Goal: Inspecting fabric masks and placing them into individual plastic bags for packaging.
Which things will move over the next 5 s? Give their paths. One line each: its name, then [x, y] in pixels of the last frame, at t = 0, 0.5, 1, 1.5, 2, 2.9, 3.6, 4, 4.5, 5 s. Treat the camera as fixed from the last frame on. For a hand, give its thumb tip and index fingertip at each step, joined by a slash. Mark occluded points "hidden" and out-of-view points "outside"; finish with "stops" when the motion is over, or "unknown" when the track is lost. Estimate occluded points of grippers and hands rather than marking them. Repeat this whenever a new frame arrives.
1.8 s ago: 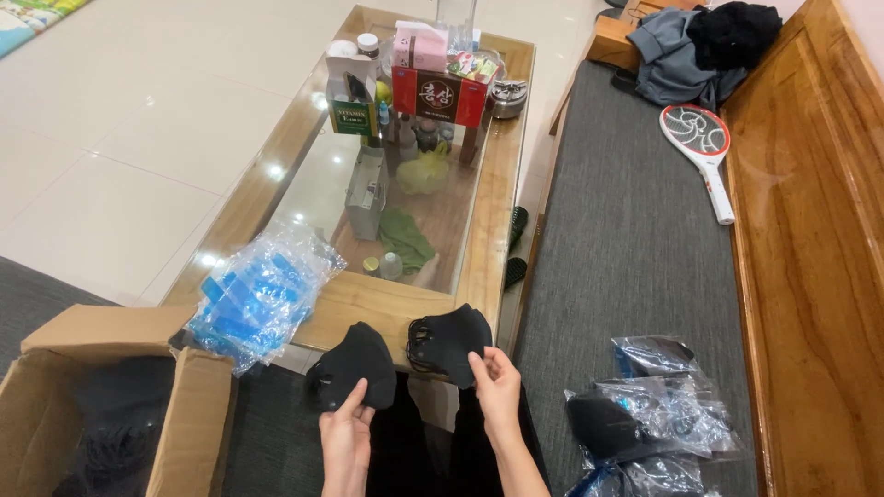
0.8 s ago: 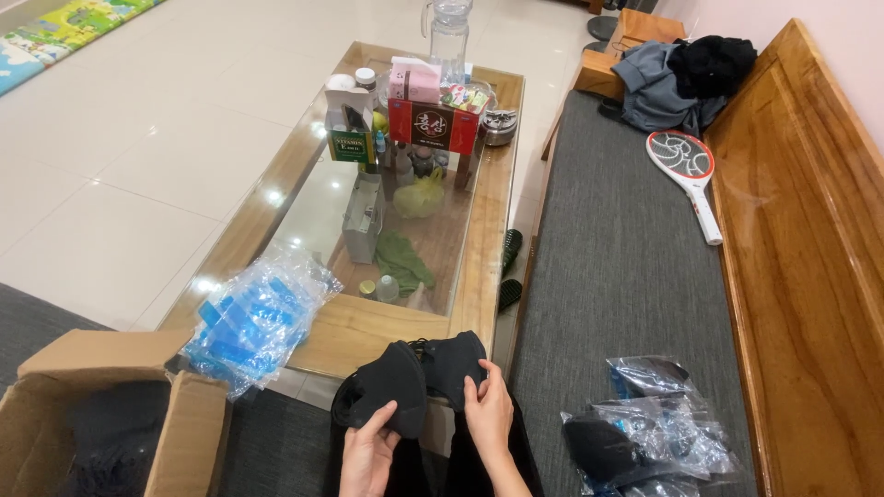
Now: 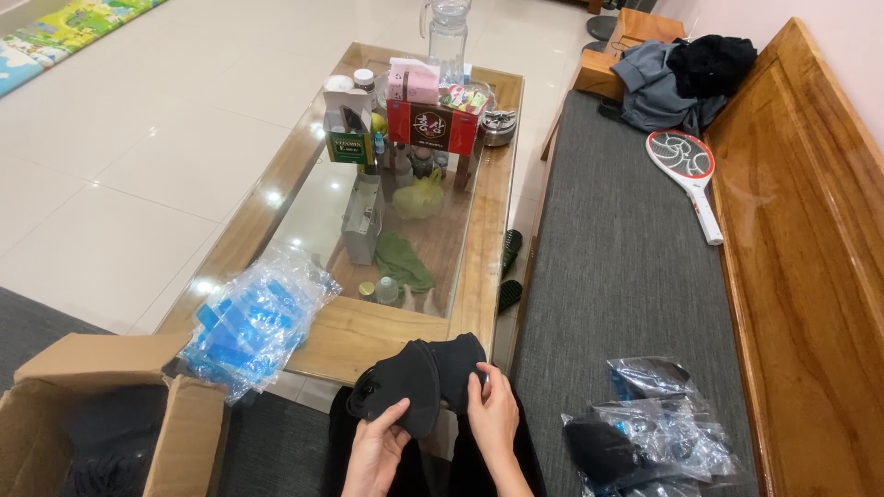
stack of black fabric masks: [399, 389] [406, 391] [405, 394] [396, 380] [399, 386] [396, 390] [357, 384] [368, 386] [377, 389] [383, 390]
black fabric mask: hidden hidden hidden [407, 375] [412, 379] [415, 376] [450, 363] stops
left hand: [401, 407]/[404, 396] [418, 407]/[414, 388] [421, 410]/[418, 389] [417, 392]/[410, 375] [419, 399]/[414, 379] [425, 406]/[416, 385] [370, 394]/[362, 380] [381, 399]/[376, 384] [392, 402]/[388, 389] [398, 404]/[391, 387]
right hand: [473, 380]/[479, 370] [438, 392]/[447, 364] [435, 395]/[446, 364] [431, 400]/[436, 366] [434, 402]/[443, 373] [445, 393]/[449, 386] [475, 377]/[475, 376] [472, 380]/[477, 379] [468, 385]/[479, 367] [468, 384]/[479, 367]

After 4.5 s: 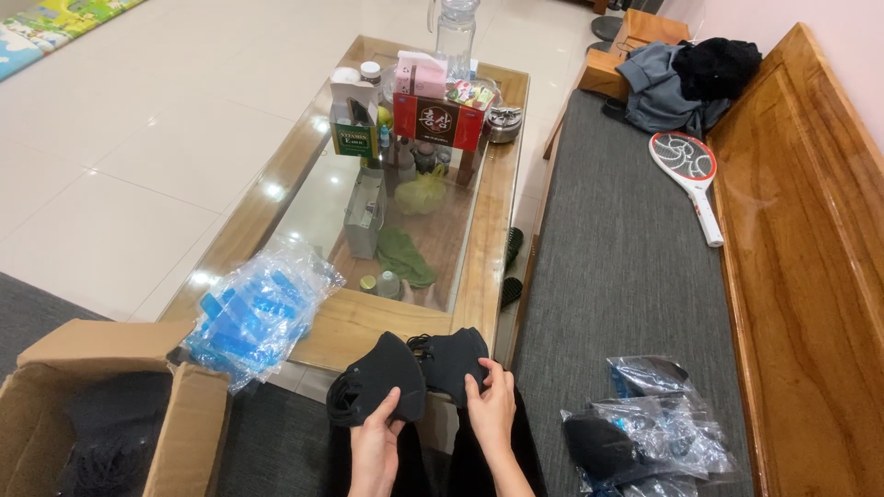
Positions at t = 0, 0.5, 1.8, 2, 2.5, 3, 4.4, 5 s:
stack of black fabric masks: [380, 382] [386, 384] [404, 385] [401, 386] [393, 390] [395, 390] [384, 382] [395, 385]
black fabric mask: hidden hidden [414, 380] [414, 380] [412, 378] [424, 370] [456, 360] [459, 359]
left hand: [394, 396]/[391, 383] [400, 398]/[394, 381] [424, 405]/[416, 383] [422, 403]/[413, 383] [419, 403]/[413, 385] [425, 400]/[422, 386] [399, 397]/[389, 378] [411, 400]/[403, 379]
right hand: [470, 381]/[480, 363] [470, 379]/[481, 362] [436, 396]/[444, 363] [434, 398]/[443, 363] [430, 399]/[436, 384] [442, 391]/[442, 382] [475, 375]/[484, 362] [473, 376]/[479, 360]

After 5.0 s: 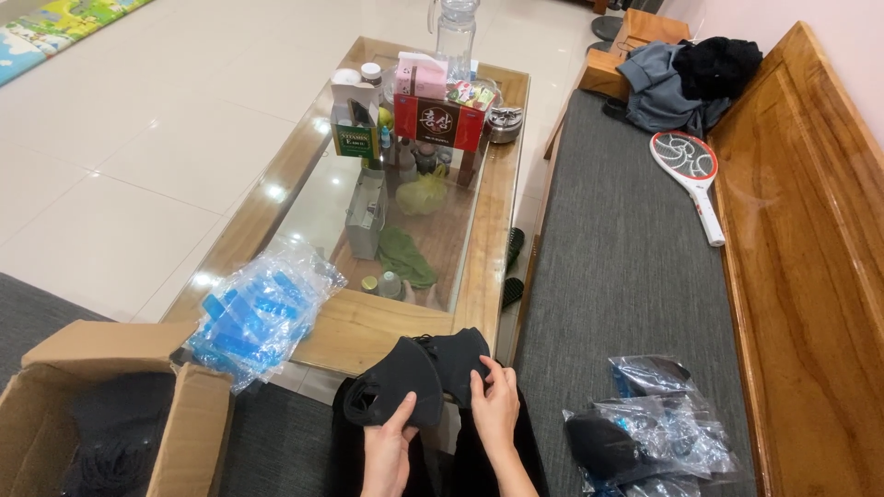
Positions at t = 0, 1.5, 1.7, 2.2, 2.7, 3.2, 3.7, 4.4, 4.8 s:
stack of black fabric masks: [396, 387] [429, 402] [429, 402] [414, 403] [402, 394] [357, 391] [374, 391] [384, 391] [395, 391]
black fabric mask: hidden [438, 397] [438, 397] [433, 389] [422, 376] [454, 355] [461, 355] stops
left hand: [412, 401]/[404, 380] [446, 427]/[444, 402] [446, 427]/[442, 402] [435, 415]/[430, 394] [425, 408]/[416, 390] [371, 398]/[358, 384] [387, 400]/[377, 386] [397, 401]/[387, 386] [411, 402]/[401, 386]
right hand: [474, 377]/[480, 361] [459, 381]/[467, 354] [462, 381]/[465, 364] [449, 391]/[459, 369] [448, 389]/[451, 379] [478, 369]/[477, 364] [480, 371]/[485, 366] [478, 375]/[490, 356] [476, 377]/[484, 362]

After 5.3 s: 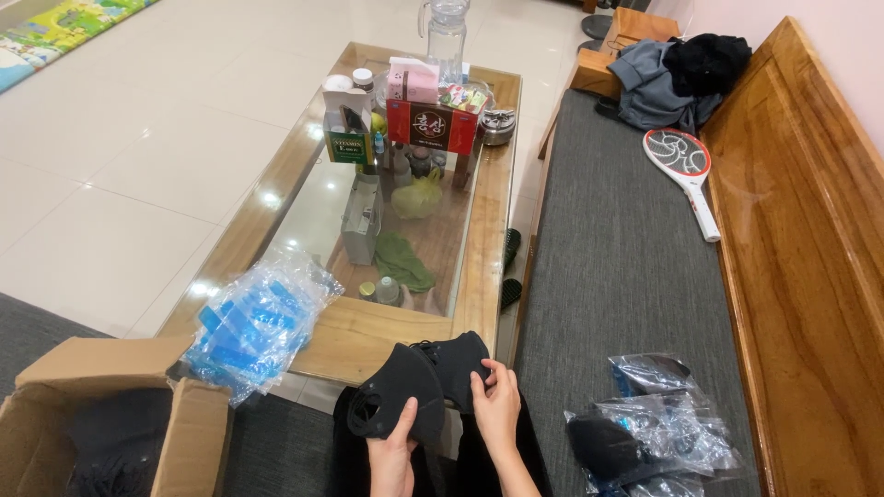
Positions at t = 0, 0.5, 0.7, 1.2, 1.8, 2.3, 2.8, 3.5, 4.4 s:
stack of black fabric masks: [399, 396] [407, 397] [425, 404] [431, 407] [401, 397] [378, 400] [368, 394] [375, 395] [389, 398]
black fabric mask: hidden hidden hidden [439, 399] [422, 382] [420, 381] [456, 363] stops
left hand: [413, 408]/[397, 388] [421, 410]/[407, 394] [441, 421]/[434, 398] [449, 428]/[442, 403] [420, 408]/[416, 395] [407, 411]/[394, 391] [386, 405]/[373, 390] [394, 408]/[381, 393] [408, 411]/[391, 391]
right hand: [475, 379]/[482, 364] [479, 374]/[479, 363] [475, 370]/[473, 359] [460, 381]/[462, 367] [435, 404]/[439, 389] [452, 390]/[451, 380] [484, 375]/[483, 376] [480, 378]/[488, 368] [476, 382]/[486, 364]

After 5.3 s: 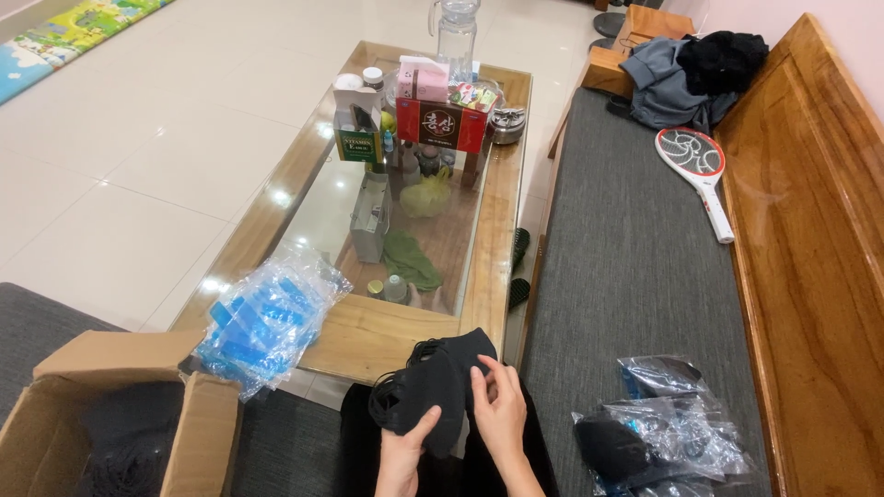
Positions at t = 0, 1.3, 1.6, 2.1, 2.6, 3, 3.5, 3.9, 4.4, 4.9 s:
stack of black fabric masks: [418, 400] [398, 401] [363, 390] [383, 387] [388, 391] [393, 394] [405, 394] [426, 401] [421, 404] [404, 392]
black fabric mask: [428, 395] [426, 383] [460, 358] [463, 357] [460, 361] [462, 362] [469, 352] stops
black fabric mask: hidden hidden hidden hidden hidden hidden hidden [435, 396] [435, 393] [423, 377]
left hand: [435, 415]/[424, 396] [426, 414]/[418, 395] [382, 399]/[367, 384] [403, 400]/[390, 384] [407, 405]/[396, 388] [413, 408]/[399, 389] [421, 410]/[405, 389] [444, 423]/[431, 394] [444, 422]/[440, 404] [429, 413]/[414, 388]
right hand: [475, 374]/[478, 361] [451, 392]/[448, 379] [483, 369]/[483, 366] [484, 371]/[495, 357] [482, 371]/[495, 356] [481, 373]/[497, 355] [483, 372]/[493, 355] [458, 382]/[464, 357] [455, 390]/[460, 380] [445, 393]/[448, 382]

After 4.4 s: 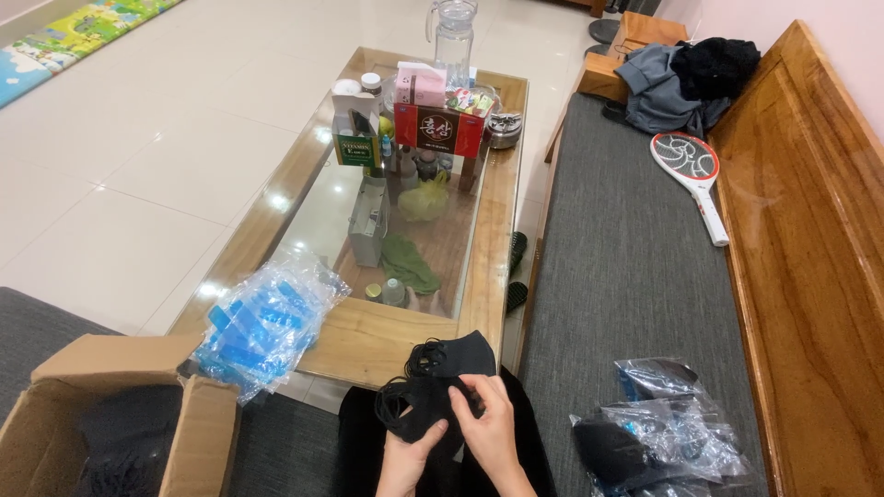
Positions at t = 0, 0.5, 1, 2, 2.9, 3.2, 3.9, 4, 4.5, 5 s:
stack of black fabric masks: [418, 410] [401, 398] [359, 399] [393, 398] [399, 397] [415, 404] [430, 413] stops
black fabric mask: [432, 399] [421, 383] [457, 365] [462, 365] [463, 363] [465, 353] stops
left hand: [442, 428]/[437, 409] [426, 419]/[411, 394] [376, 409]/[359, 396] [410, 412]/[392, 393] [418, 416]/[404, 393] [431, 421]/[419, 398] [446, 434]/[439, 403] stops
right hand: [453, 395]/[457, 385] [443, 398]/[445, 388] [481, 376]/[482, 372] [484, 377]/[497, 361] [483, 377]/[496, 359] [472, 377]/[473, 365] [461, 388]/[463, 365] [460, 389]/[461, 370] [461, 388]/[466, 368] [463, 389]/[462, 381]

